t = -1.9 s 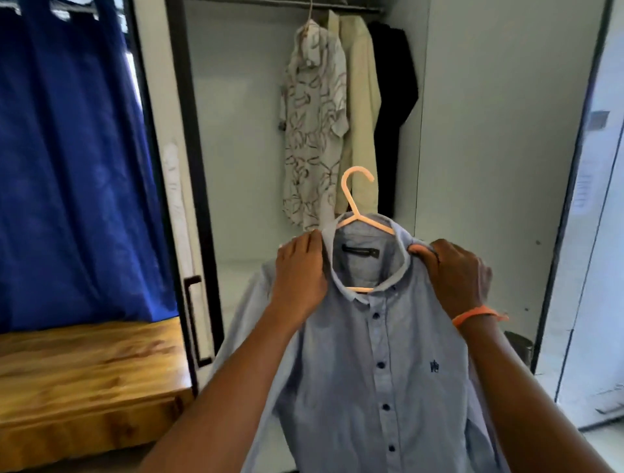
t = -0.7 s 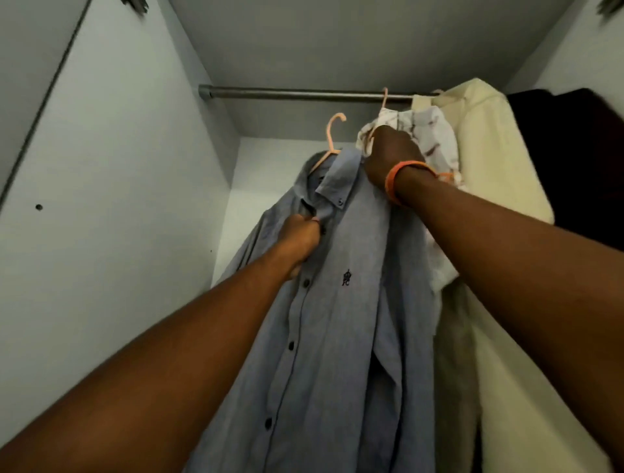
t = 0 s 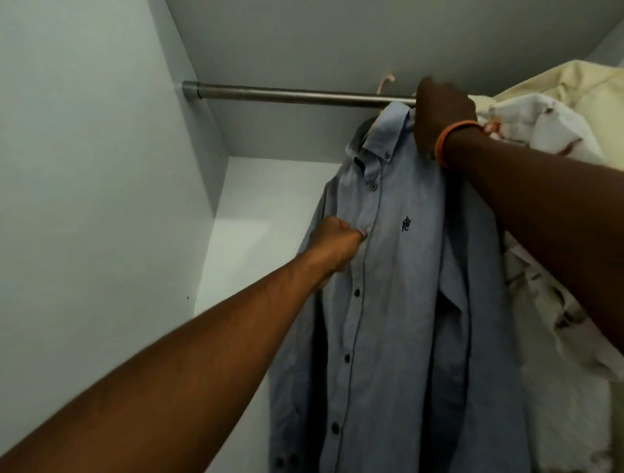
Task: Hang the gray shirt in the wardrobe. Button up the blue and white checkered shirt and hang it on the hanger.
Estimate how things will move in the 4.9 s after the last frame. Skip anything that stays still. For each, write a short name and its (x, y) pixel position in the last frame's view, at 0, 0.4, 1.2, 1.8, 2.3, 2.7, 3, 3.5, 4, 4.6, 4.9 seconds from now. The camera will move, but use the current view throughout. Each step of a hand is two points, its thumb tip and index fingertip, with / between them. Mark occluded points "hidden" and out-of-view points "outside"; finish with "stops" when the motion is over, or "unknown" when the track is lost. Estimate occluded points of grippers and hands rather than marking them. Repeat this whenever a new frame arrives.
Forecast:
gray button-up shirt: (400, 302) (441, 314) hidden hidden hidden hidden hidden hidden hidden hidden hidden
peach plastic hanger: (378, 107) (393, 120) hidden hidden hidden hidden hidden hidden hidden hidden hidden
left hand: (361, 236)/(354, 236) (372, 244)/(377, 239) unknown
right hand: (425, 111)/(431, 100) (440, 110)/(445, 99) unknown

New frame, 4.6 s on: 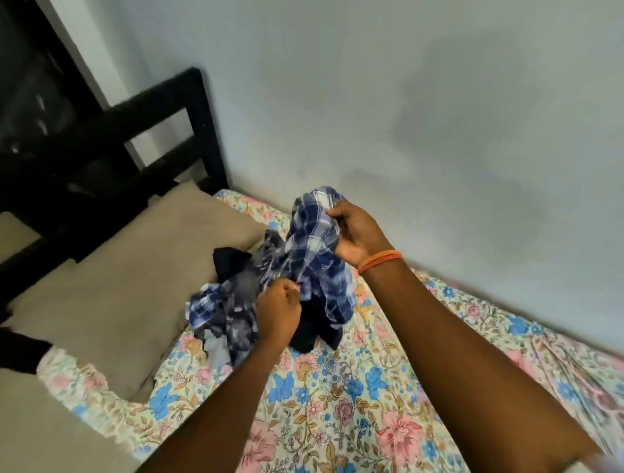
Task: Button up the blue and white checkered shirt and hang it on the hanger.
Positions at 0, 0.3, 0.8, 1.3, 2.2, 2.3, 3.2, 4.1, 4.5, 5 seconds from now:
blue and white checkered shirt: (314, 254) (343, 241) (459, 256) (503, 322) (406, 393) (405, 392) (388, 397) (401, 412) (439, 404) (435, 459)
pile of dark patterned clothes: (249, 302) (249, 302) (249, 302) (249, 302) (285, 301) (272, 290) stops
left hand: (295, 287)/(293, 288) (352, 274)/(313, 250) (436, 204)/(447, 207) (506, 256)/(521, 272) (272, 314)/(285, 302) (251, 304)/(265, 288) (385, 418)/(389, 417) (407, 355)/(405, 356) (411, 324)/(412, 340) (360, 378)/(351, 387)
right hand: (327, 218)/(321, 210) (398, 223)/(366, 204) outside outside (342, 385)/(355, 364) (343, 384)/(354, 364) (438, 440)/(440, 426) (501, 446)/(495, 439) (545, 398)/(535, 408) (531, 461)/(524, 439)

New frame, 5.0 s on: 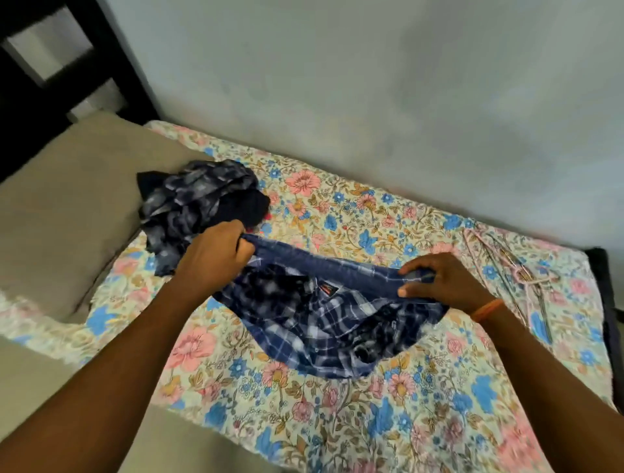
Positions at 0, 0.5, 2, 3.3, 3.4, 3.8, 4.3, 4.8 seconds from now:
blue and white checkered shirt: (327, 312) (293, 327) (310, 285) (311, 299) (311, 298) (313, 302) (314, 288) (315, 288)
left hand: (239, 240)/(229, 249) (214, 304)/(194, 309) (232, 347)/(221, 343) (293, 357)/(263, 367) (286, 364)/(280, 370) (240, 349)/(221, 355) (299, 360)/(291, 353) (347, 292)/(333, 285)
right hand: (399, 291)/(401, 279) (368, 259)/(381, 271) (336, 280)/(332, 278) (307, 327)/(308, 324) (293, 331)/(298, 326) (309, 355)/(315, 362) (360, 290)/(372, 280) (358, 252)/(348, 250)

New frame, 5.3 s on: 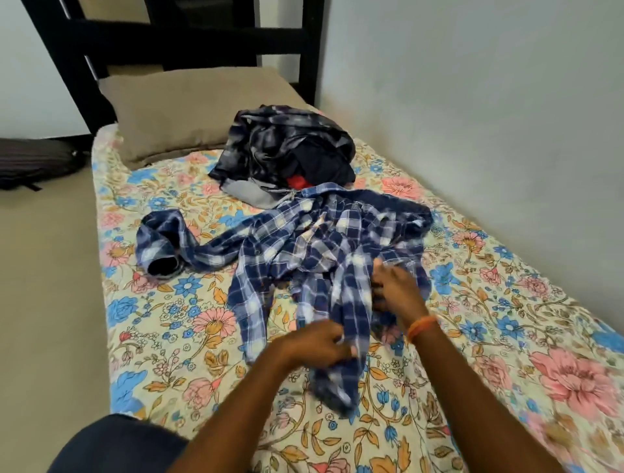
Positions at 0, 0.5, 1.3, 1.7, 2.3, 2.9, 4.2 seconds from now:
blue and white checkered shirt: (331, 254) (329, 270) (329, 281) (331, 277) (325, 264) (326, 265) (321, 281)
left hand: (358, 351)/(340, 361) (310, 334)/(323, 346) (328, 341)/(323, 343) (270, 316)/(265, 307) (235, 291)/(240, 284) (252, 291)/(253, 298) (310, 328)/(315, 339)
right hand: (370, 261)/(374, 293) (340, 330)/(338, 337) (371, 356)/(368, 355) (368, 330)/(363, 331) (333, 331)/(333, 328) (353, 330)/(347, 333) (324, 337)/(324, 333)

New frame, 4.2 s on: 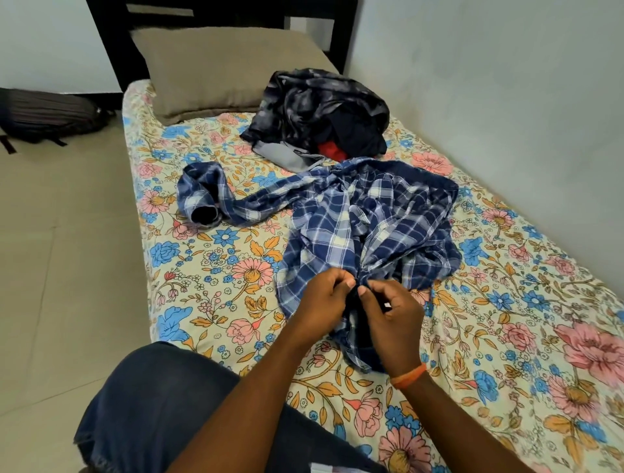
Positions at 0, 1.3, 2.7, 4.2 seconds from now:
left hand: (351, 277)/(356, 287) (345, 273)/(349, 286) (327, 251)/(324, 251) (358, 266)/(361, 272)
right hand: (364, 288)/(364, 283) (357, 289)/(355, 287) (387, 268)/(390, 277) (367, 273)/(378, 261)

